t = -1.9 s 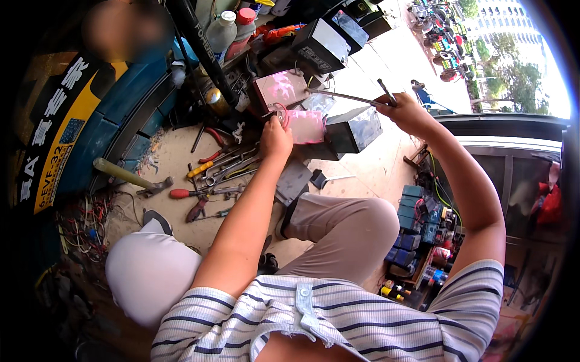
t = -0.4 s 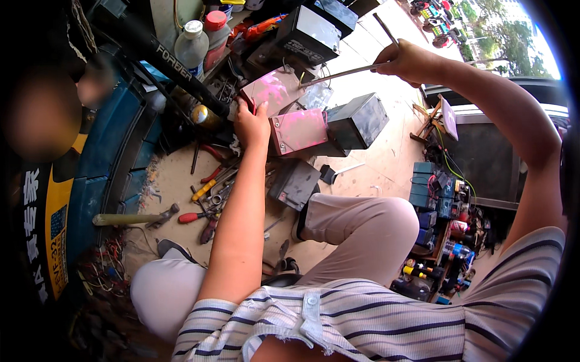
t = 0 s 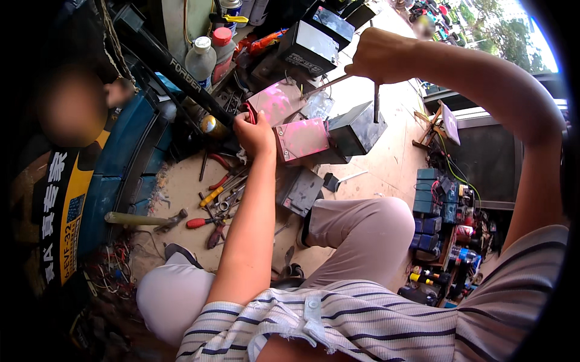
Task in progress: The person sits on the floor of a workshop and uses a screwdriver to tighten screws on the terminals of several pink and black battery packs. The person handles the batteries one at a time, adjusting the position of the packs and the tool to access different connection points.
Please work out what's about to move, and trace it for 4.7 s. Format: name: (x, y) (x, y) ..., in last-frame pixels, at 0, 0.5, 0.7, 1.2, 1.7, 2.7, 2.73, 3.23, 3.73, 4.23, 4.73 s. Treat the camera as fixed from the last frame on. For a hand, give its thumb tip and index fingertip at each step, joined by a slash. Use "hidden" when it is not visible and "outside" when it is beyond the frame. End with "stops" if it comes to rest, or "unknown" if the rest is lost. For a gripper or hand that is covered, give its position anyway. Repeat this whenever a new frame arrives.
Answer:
metal T-handle wrench: (340, 80) (358, 74) (365, 77) (353, 77) (353, 85) (359, 108) (357, 106) (360, 117) (361, 111) (359, 109) (356, 144)
red wire with ring terminals: (251, 112) (347, 109) (346, 115) (343, 117) (342, 132) (340, 139) (339, 138) (345, 142) (344, 144) (344, 149) (350, 162)
left hand: (267, 109)/(253, 112) (334, 70)/(343, 76) (335, 73)/(339, 78) (337, 70)/(341, 75) (338, 75)/(342, 80) (347, 95)/(347, 100) (346, 94)/(347, 99) (355, 99)/(357, 106) (352, 98)/(354, 105) (353, 102)/(356, 108) (347, 127)/(352, 132)
right hand: (370, 72)/(364, 67) (387, 71)/(371, 59) (383, 53)/(380, 30) (407, 127)/(382, 127) (371, 130)/(360, 128) (380, 153)/(355, 140) (387, 153)/(362, 139) (400, 146)/(381, 127) (398, 106)/(386, 67) (380, 124)/(364, 80) (392, 186)/(401, 170)

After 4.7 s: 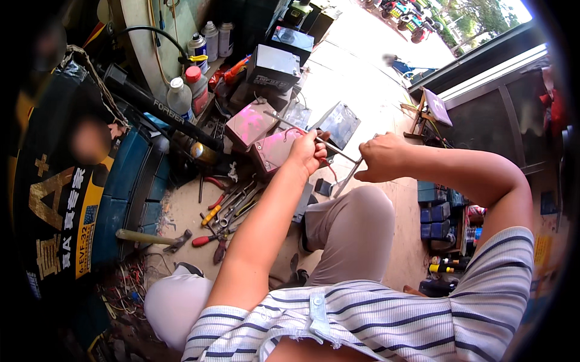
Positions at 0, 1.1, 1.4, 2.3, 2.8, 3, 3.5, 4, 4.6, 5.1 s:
metal T-handle wrench: (324, 143) (304, 114) (318, 89) (329, 96) (326, 102) (327, 101) (326, 104) (312, 106) (308, 112) (319, 108)
red wire with ring terminals: (325, 161) (245, 104) (250, 92) (258, 99) (258, 103) (258, 104) (256, 104) (254, 99) (256, 104) (256, 104)
left hand: (316, 130)/(321, 134) (256, 109)/(260, 119) (254, 102)/(251, 104) (253, 101)/(251, 102) (251, 108)/(249, 104) (251, 109)/(249, 103) (250, 106)/(248, 103) (253, 104)/(248, 105) (250, 108)/(247, 102) (249, 109)/(249, 100)
right hand: (364, 173)/(372, 157) (321, 122)/(325, 130) (330, 105)/(317, 103) (333, 118)/(323, 120) (334, 120)/(317, 121) (336, 119)/(318, 123) (340, 121)/(316, 131) (327, 127)/(303, 137) (324, 131)/(298, 138) (338, 126)/(310, 138)

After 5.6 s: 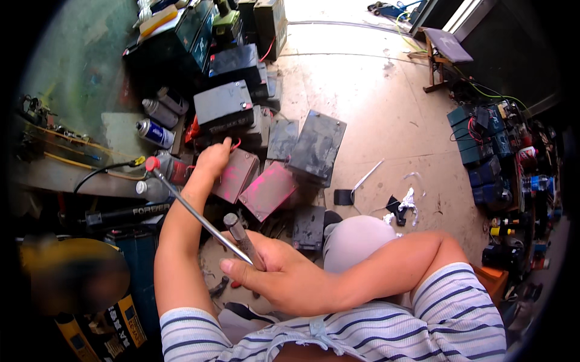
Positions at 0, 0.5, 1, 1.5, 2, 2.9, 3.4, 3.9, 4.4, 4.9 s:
metal T-handle wrench: (212, 229) (209, 261) (206, 260) (207, 263) (208, 261) (212, 265) (242, 211) (269, 151) (266, 134) (243, 119)
red wire with ring terminals: (232, 145) (226, 141) (232, 141) (232, 144) (238, 142) (223, 141) (223, 141) stops
right hand: (225, 265)/(220, 252) (235, 303)/(224, 275) (232, 302)/(222, 274) (231, 304)/(229, 281) (232, 304)/(227, 277) (235, 305)/(235, 285) (261, 235)/(250, 210) (289, 152)/(293, 149) (286, 129)/(288, 130) (252, 102)/(260, 102)

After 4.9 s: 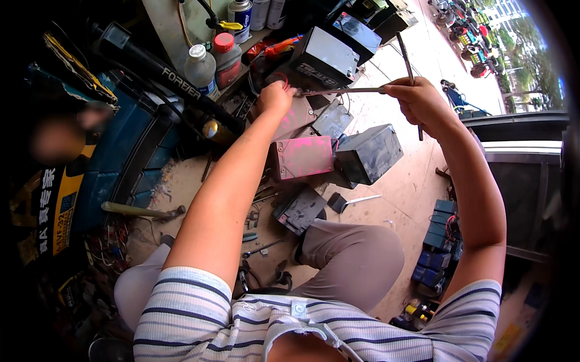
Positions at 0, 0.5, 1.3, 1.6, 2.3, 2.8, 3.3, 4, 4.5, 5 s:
metal T-handle wrench: (362, 90) (347, 70) (344, 68) (345, 67) (342, 68) (335, 75) (353, 72) (359, 79) (355, 77) (354, 70)
red wire with ring terminals: (284, 81) (284, 79) (276, 92) (276, 92) (279, 93) (271, 81) (342, 120) (347, 128) (345, 124) (341, 123)
left hand: (295, 89)/(284, 91) (287, 86)/(281, 84) (283, 105)/(277, 103) (283, 106)/(277, 103) (284, 107)/(278, 99) (274, 91)/(270, 92) (330, 69)/(333, 82) (340, 74)/(336, 87) (339, 69)/(337, 80) (334, 69)/(332, 77)
right hand: (388, 88)/(386, 92) (372, 59)/(370, 66) (369, 59)/(372, 65) (366, 59)/(367, 62) (368, 55)/(360, 52) (365, 58)/(351, 60) (381, 59)/(357, 48) (401, 119)/(391, 114) (379, 177)/(379, 170) (368, 163)/(343, 149)

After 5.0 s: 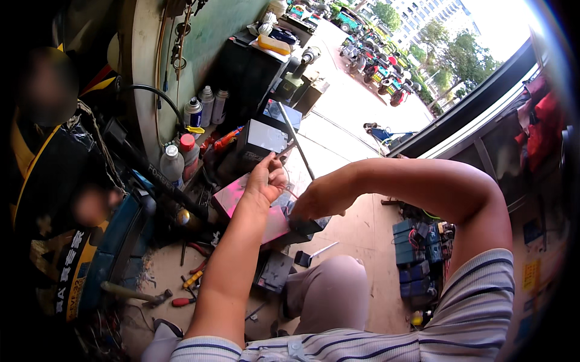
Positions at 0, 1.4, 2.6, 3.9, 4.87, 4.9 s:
metal T-handle wrench: (288, 149) (285, 154) (288, 183) (328, 200) (325, 193) (322, 194)
red wire with ring terminals: (288, 190) (296, 195) (304, 206) (312, 232) (267, 214) (268, 214)
left hand: (274, 151)/(274, 158) (279, 154)/(278, 162) (294, 164)/(291, 173) (305, 186)/(317, 203) (264, 224)/(258, 213) (265, 225)/(258, 213)
right hand: (314, 209)/(295, 207) (340, 164)/(331, 161) (308, 206)/(276, 185) (355, 198)/(344, 192) (341, 195)/(339, 191) (338, 194)/(337, 190)

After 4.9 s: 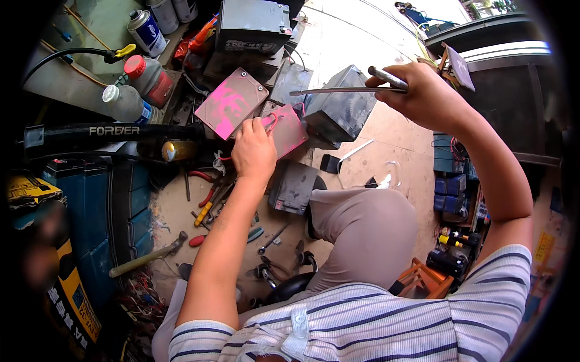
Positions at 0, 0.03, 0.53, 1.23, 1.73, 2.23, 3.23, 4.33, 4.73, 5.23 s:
metal T-handle wrench: (352, 90) (347, 91) (315, 98) (321, 98) (323, 99) (322, 99) (325, 99) (307, 97) (315, 89) (320, 77)
red wire with ring terminals: (271, 120) (272, 121) (256, 134) (248, 128) (237, 116) (260, 140) (330, 28) (327, 140) (335, 124) (337, 111)
left hand: (269, 135)/(257, 121) (269, 136)/(257, 121) (264, 148)/(243, 139) (256, 139)/(245, 136) (247, 122)/(243, 132) (272, 146)/(266, 148) (338, 34)/(328, 51) (287, 93)/(300, 105) (314, 85)/(313, 95) (309, 79)/(303, 89)
right hand: (379, 94)/(375, 86) (373, 92)/(371, 84) (348, 96)/(349, 95) (339, 94)/(340, 93) (340, 92)/(342, 92) (338, 94)/(340, 93) (343, 101)/(343, 100) (338, 94)/(329, 85) (333, 84)/(317, 77) (347, 151)/(326, 149)

